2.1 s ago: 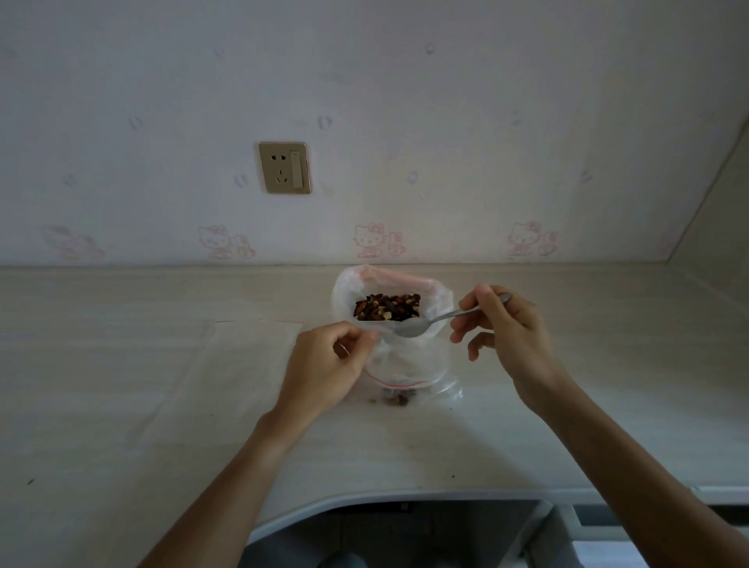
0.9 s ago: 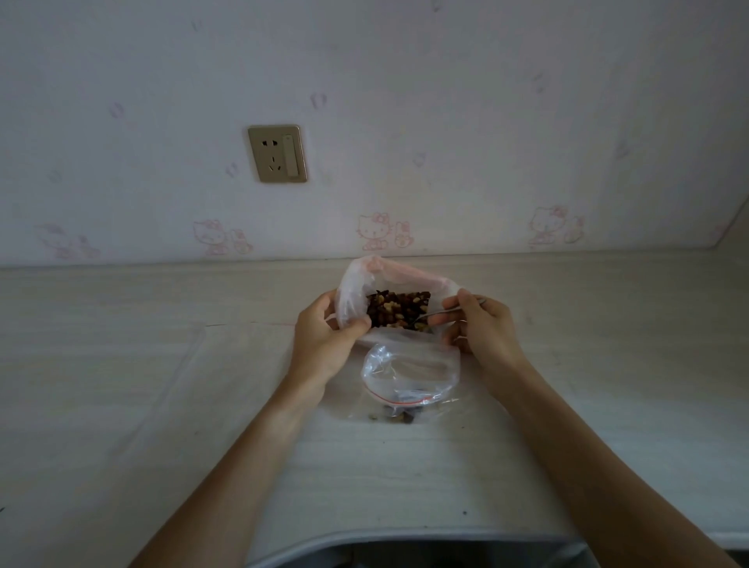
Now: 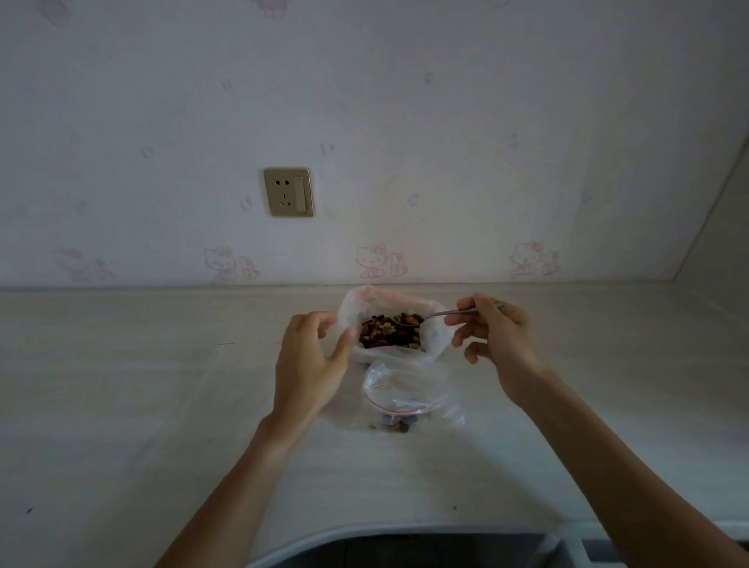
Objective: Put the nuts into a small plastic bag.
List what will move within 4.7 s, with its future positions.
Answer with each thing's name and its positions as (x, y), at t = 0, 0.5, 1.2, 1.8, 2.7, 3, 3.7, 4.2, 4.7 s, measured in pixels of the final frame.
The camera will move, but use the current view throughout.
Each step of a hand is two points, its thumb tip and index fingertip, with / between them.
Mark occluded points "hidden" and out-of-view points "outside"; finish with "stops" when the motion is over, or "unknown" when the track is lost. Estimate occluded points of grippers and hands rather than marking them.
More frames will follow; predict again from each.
metal spoon: (445, 313) (462, 373) (448, 334) (427, 332) (427, 331) (432, 312) (427, 390) (446, 352) (434, 336)
left hand: (349, 331)/(336, 322) (378, 371)/(379, 373) (354, 333)/(328, 339) (368, 347)/(351, 322) (360, 323)/(358, 317) (347, 323)/(332, 319) (377, 374)/(380, 378) (370, 361)/(369, 375) (370, 335)/(347, 343)
right hand: (477, 295)/(459, 311) (484, 348)/(470, 371) (482, 309)/(463, 330) (445, 310)/(429, 328) (452, 319)/(434, 330) (459, 298)/(440, 310) (443, 374)/(431, 391) (486, 324)/(463, 345) (458, 307)/(441, 329)

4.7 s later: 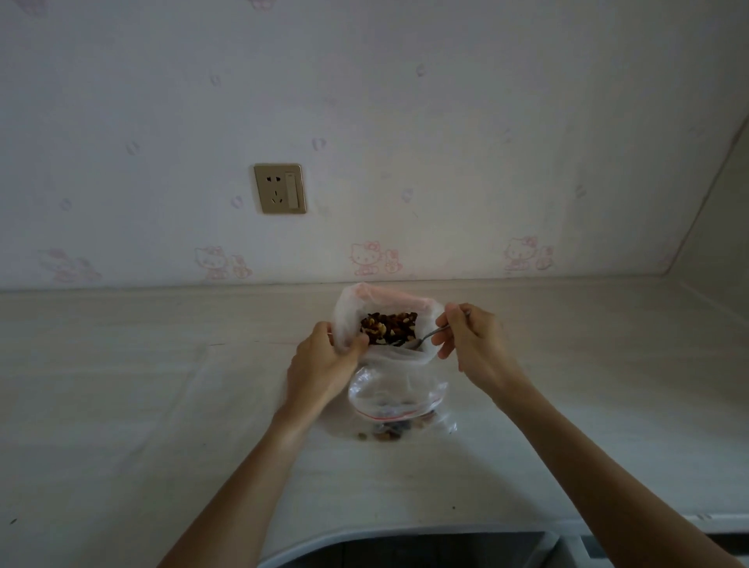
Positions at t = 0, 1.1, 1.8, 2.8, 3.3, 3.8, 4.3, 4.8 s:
metal spoon: (431, 334) (420, 333) (437, 312) (459, 352) (428, 318) (421, 329) (415, 332) (415, 325)
left hand: (366, 333)/(343, 341) (365, 333)/(360, 326) (345, 334)/(326, 342) (364, 364)/(364, 374) (362, 312)/(336, 313) (353, 326)/(354, 323) (355, 323)/(360, 322) (354, 316)/(359, 320)
right hand: (455, 303)/(438, 326) (442, 318)/(426, 332) (472, 295)/(451, 310) (493, 327)/(470, 349) (454, 292)/(435, 315) (444, 301)/(428, 324) (428, 316)/(415, 332) (438, 310)/(422, 322)

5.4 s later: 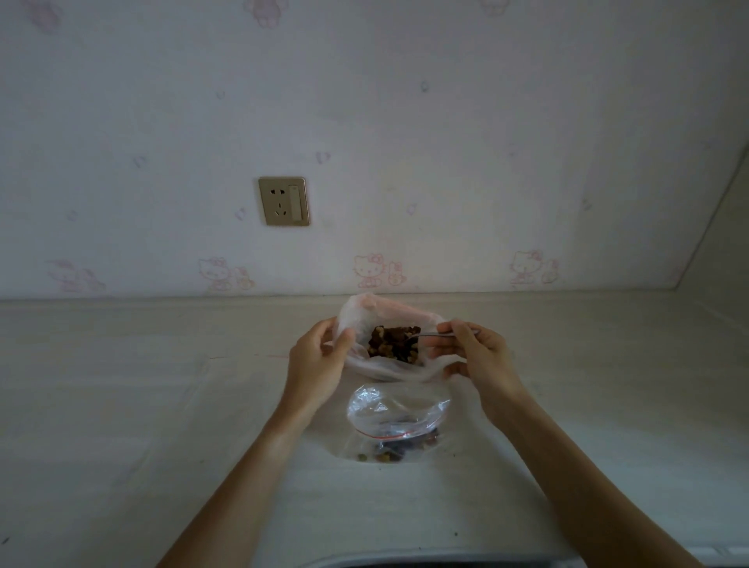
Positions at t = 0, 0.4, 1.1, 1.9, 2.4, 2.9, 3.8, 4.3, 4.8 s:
metal spoon: (431, 335) (448, 340) (426, 401) (430, 347) (421, 345) (418, 346) (429, 342) (451, 348) (445, 412)
left hand: (349, 330)/(351, 325) (358, 355)/(349, 364) (360, 390)/(367, 395) (361, 346)/(345, 357) (355, 350)/(355, 344) (356, 350)/(359, 341) (346, 330)/(348, 331) (358, 356)/(356, 360) (369, 389)/(371, 389)
right hand: (456, 323)/(437, 334) (482, 318)/(460, 336) (452, 387)/(433, 400) (451, 312)/(436, 339) (440, 322)/(426, 342) (434, 329)/(418, 346) (450, 328)/(431, 342) (487, 319)/(464, 342) (464, 412)/(456, 419)

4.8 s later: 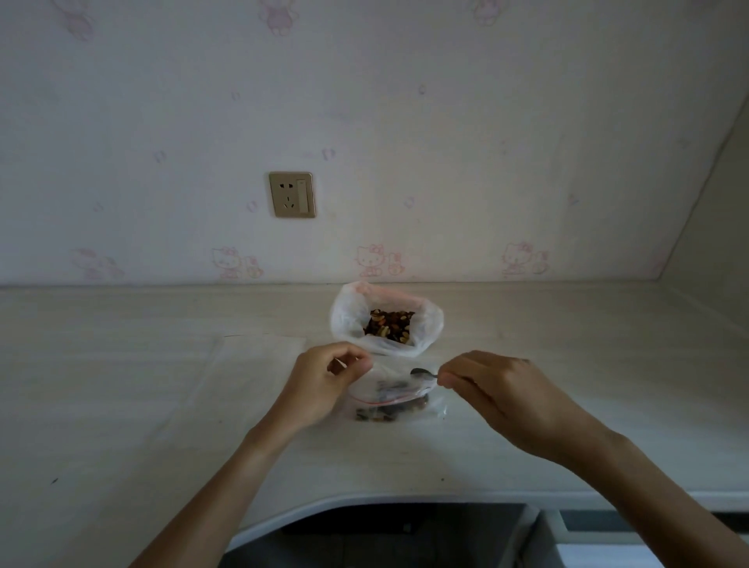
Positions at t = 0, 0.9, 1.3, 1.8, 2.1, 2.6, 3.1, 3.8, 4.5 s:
metal spoon: (434, 375) (422, 326) (412, 333) (410, 331) (413, 326) (427, 318) (421, 361) (437, 332) (417, 326)
left hand: (369, 360)/(371, 361) (358, 325)/(344, 337) (352, 333)/(351, 338) (358, 331)/(359, 329) (357, 319)/(357, 327) (348, 318)/(334, 325) (366, 356)/(368, 363) (346, 336)/(337, 342) (363, 327)/(352, 319)
right hand: (449, 372)/(444, 382) (439, 299)/(428, 321) (427, 316)/(413, 332) (428, 316)/(412, 329) (436, 313)/(420, 327) (454, 303)/(436, 317) (444, 333)/(427, 355) (475, 308)/(453, 328) (431, 300)/(417, 324)

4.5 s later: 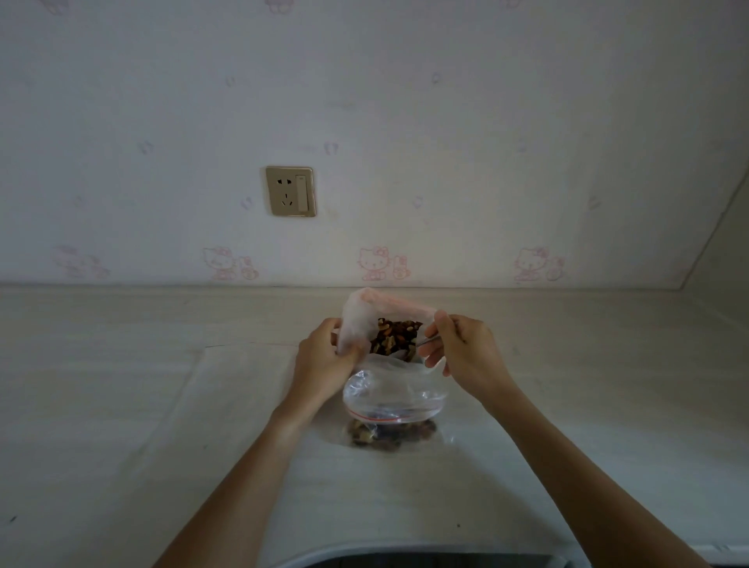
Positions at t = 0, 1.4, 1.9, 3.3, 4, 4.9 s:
metal spoon: (427, 341) (430, 340) (451, 338) (435, 345) (417, 347) (433, 345)
left hand: (367, 339)/(355, 330) (356, 317)/(355, 316) (364, 341)/(351, 350) (364, 336)/(338, 334) (366, 354)/(361, 332) (351, 330)/(347, 332)
right hand: (444, 312)/(427, 339) (451, 327)/(433, 338) (489, 318)/(466, 335) (454, 311)/(442, 337) (427, 331)/(413, 348) (457, 329)/(437, 343)

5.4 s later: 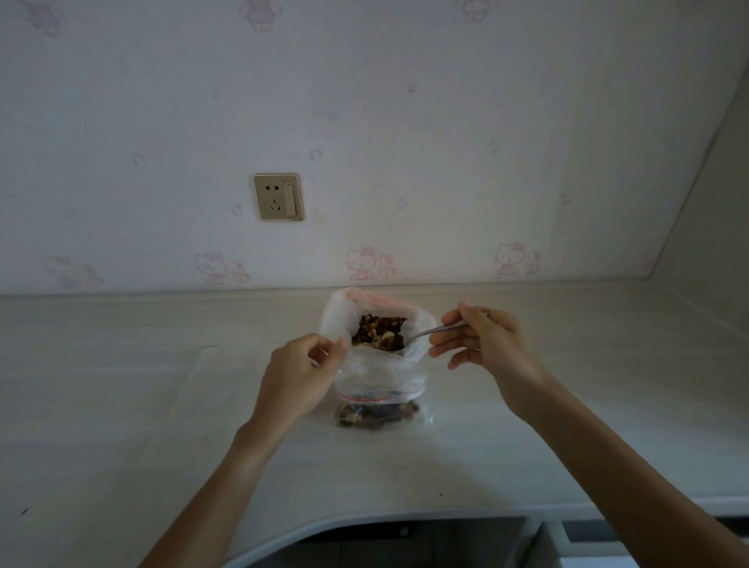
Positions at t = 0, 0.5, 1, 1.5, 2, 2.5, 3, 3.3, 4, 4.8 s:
metal spoon: (433, 330) (412, 379) (414, 381) (427, 327) (414, 338) (411, 334) (411, 333) (408, 336) (411, 333) (440, 360)
left hand: (344, 340)/(336, 360) (354, 360)/(355, 367) (350, 361)/(352, 369) (329, 325)/(315, 336) (362, 351)/(337, 330) (362, 353)/(344, 327) (355, 355)/(348, 324) (354, 349)/(347, 327) (335, 318)/(334, 322) (360, 356)/(358, 370)
right hand: (460, 303)/(441, 324) (426, 358)/(421, 377) (428, 356)/(425, 377) (464, 300)/(440, 322) (425, 318)/(413, 338) (421, 318)/(408, 336) (419, 318)/(407, 340) (421, 322)/(407, 337) (430, 319)/(413, 331) (471, 328)/(453, 350)

